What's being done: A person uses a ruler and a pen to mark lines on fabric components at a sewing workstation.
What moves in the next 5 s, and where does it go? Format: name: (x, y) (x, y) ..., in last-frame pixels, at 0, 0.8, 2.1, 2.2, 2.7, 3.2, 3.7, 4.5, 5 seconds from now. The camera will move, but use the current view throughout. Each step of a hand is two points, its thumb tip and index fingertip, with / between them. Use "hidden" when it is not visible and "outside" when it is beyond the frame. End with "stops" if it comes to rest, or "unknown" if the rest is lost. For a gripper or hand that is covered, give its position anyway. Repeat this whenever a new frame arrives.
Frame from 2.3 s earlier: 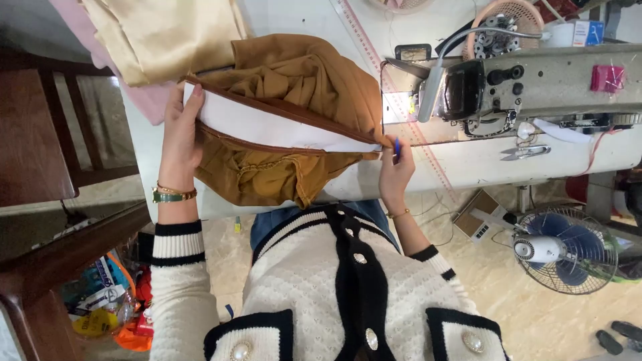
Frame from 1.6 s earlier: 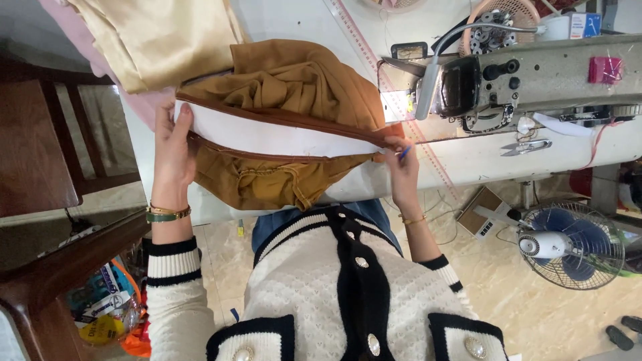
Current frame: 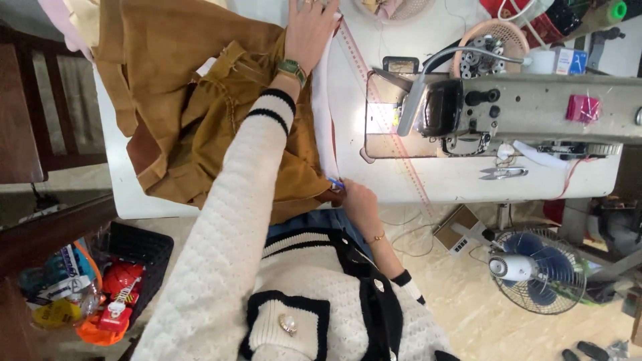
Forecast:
mustard-brown garment with white band: (221, 105) (224, 124) (214, 143) (213, 142) stops
blue pen: (337, 185) (327, 101) (346, 98) (348, 95) (382, 117) (365, 110) (360, 106) (356, 113) (356, 110)
left hand: (335, 19)/outside (315, 172)/(320, 136) (317, 159)/(308, 155) (328, 136)/(325, 128) (333, 125)/(334, 96) (327, 114)/(334, 88) stops
right hand: (345, 190)/(344, 191) (330, 103)/(322, 75) (338, 105)/(348, 102) (340, 103)/(349, 102) (378, 111)/(363, 114) (357, 102)/(359, 104) (353, 98)/(356, 102) (346, 106)/(349, 109) (348, 102)/(350, 105)

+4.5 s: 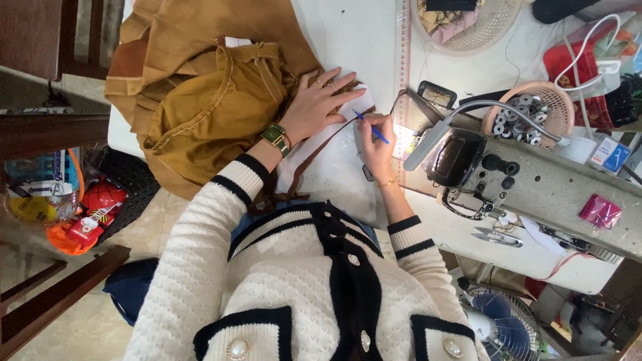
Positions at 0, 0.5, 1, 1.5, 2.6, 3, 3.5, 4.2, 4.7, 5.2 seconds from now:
blue pen: (373, 128) (375, 125) (389, 120) (365, 136) (357, 143) (352, 141) (354, 141) (370, 130) (368, 132) (359, 144)
left hand: (346, 119)/(363, 93) (345, 119)/(362, 91) (343, 121)/(361, 87) (333, 131)/(360, 85) (324, 116)/(336, 112) (323, 136)/(342, 106) stops
right hand: (366, 117)/(368, 121) (369, 115)/(371, 118) (384, 109)/(383, 113) (358, 128)/(360, 131) (351, 136)/(352, 139) (345, 135)/(347, 137) (348, 133)/(350, 134) (364, 123)/(365, 126) (364, 123)/(364, 127) (352, 135)/(351, 137)

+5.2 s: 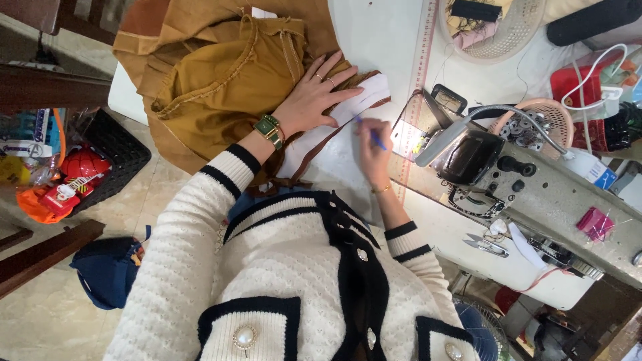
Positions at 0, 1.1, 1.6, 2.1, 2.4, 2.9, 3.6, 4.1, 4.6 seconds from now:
blue pen: (372, 134) (349, 141) (357, 136) (375, 126) (361, 133) (367, 124) (354, 133) (366, 125) (366, 131)
left hand: (336, 127)/(362, 89) (318, 107)/(352, 82) (317, 110)/(351, 83) (321, 133)/(350, 82) (321, 116)/(352, 95) (321, 121)/(351, 93) (321, 136)/(351, 95) (320, 138)/(353, 93) (319, 139)/(353, 86)
right hand: (366, 124)/(365, 126) (342, 133)/(344, 133) (351, 127)/(351, 129) (367, 120)/(367, 122) (356, 125)/(356, 128) (361, 116)/(361, 119) (347, 127)/(348, 129) (360, 117)/(360, 120) (359, 122)/(358, 124)

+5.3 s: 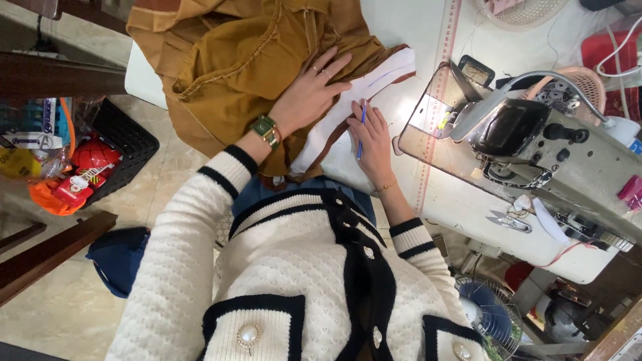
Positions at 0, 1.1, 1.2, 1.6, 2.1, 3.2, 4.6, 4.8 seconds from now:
mustard-brown garment with white band: (261, 58) (267, 71) (268, 71) (267, 69) (269, 65) (263, 65) (260, 57) (260, 57)
blue pen: (361, 128) (371, 120) (369, 122) (376, 114) (386, 112) (387, 89) (387, 98) (386, 104)
left hand: (338, 93)/(348, 89) (329, 135)/(343, 90) (329, 135)/(343, 89) (333, 135)/(346, 87) (354, 107)/(369, 62) (343, 106)/(364, 66) (339, 88)/(365, 61) (335, 95)/(365, 63)
right hand: (350, 127)/(346, 121) (364, 115)/(364, 116) (362, 116)/(362, 118) (371, 107)/(370, 109) (379, 102)/(380, 106) (380, 83)/(379, 86) (380, 91)/(370, 84) (380, 97)/(371, 89)

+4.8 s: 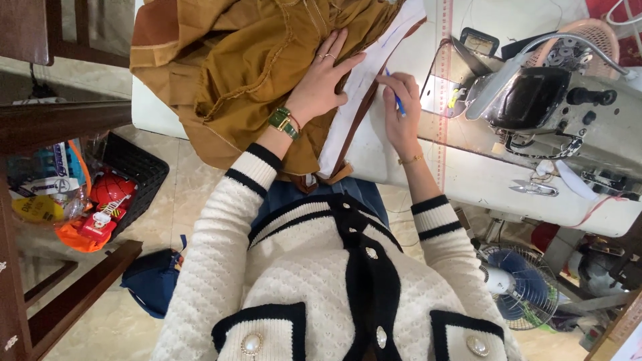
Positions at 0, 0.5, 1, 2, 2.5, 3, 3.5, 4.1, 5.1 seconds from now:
mustard-brown garment with white band: (259, 67) (254, 71) (254, 70) (254, 68) (257, 65) (272, 50) (288, 40) (296, 41) (298, 41)
blue pen: (395, 93) (381, 100) (367, 117) (379, 96) (377, 123) (379, 134) (388, 165) (457, 149) (424, 172)
long clear ruler with red markings: (444, 50) (444, 50) (444, 50) (444, 50) (444, 50) (444, 50) (444, 50) (484, 74) (471, 53)
left hand: (339, 91)/(365, 54) (331, 105)/(362, 53) (332, 107)/(362, 53) (341, 93)/(363, 52) (346, 87)/(366, 50) (380, 48)/(389, 6) (388, 72)/(403, 21) (364, 162)/(363, 154) (384, 148)/(382, 134)
right hand: (388, 87)/(377, 81) (375, 94)/(373, 97) (361, 112)/(359, 115) (374, 89)/(372, 92) (370, 118)/(360, 120) (366, 136)/(374, 143) (375, 160)/(381, 170) (429, 136)/(447, 138) (411, 160)/(415, 173)

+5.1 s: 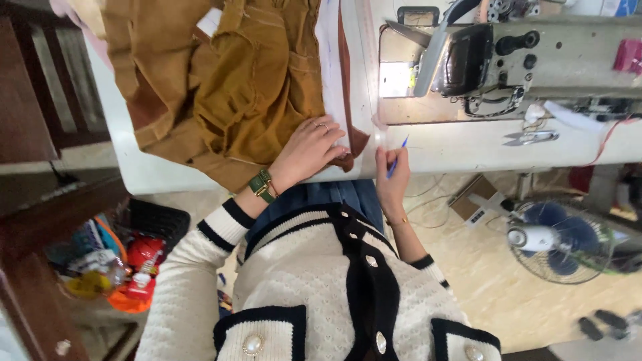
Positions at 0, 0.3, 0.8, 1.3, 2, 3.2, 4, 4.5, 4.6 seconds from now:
mustard-brown garment with white band: (233, 80) (225, 74) (222, 68) (231, 69) (224, 59) (227, 57) stops
blue pen: (397, 158) (371, 188) (348, 161) (345, 177) (344, 183) (384, 249) (391, 256) (357, 210) (361, 186)
long clear ruler with red markings: (369, 45) (323, 73) (305, 66) (300, 55) (327, 67) (348, 106) (339, 113) (307, 56) (297, 46)
left hand: (347, 148)/(343, 135) (321, 114)/(327, 95) (312, 72)/(308, 68) (295, 17)/outside (325, 80)/(324, 78) (329, 77)/(318, 57) (320, 30)/(324, 10) (317, 81)/(329, 82) (305, 71)/(313, 74)
right hand: (382, 150)/(389, 161) (353, 184)/(362, 193) (340, 165)/(339, 162) (337, 169)/(337, 179) (325, 176)/(336, 183) (368, 246)/(371, 248) (374, 256)/(378, 257) (337, 208)/(347, 208) (339, 187)/(348, 185)

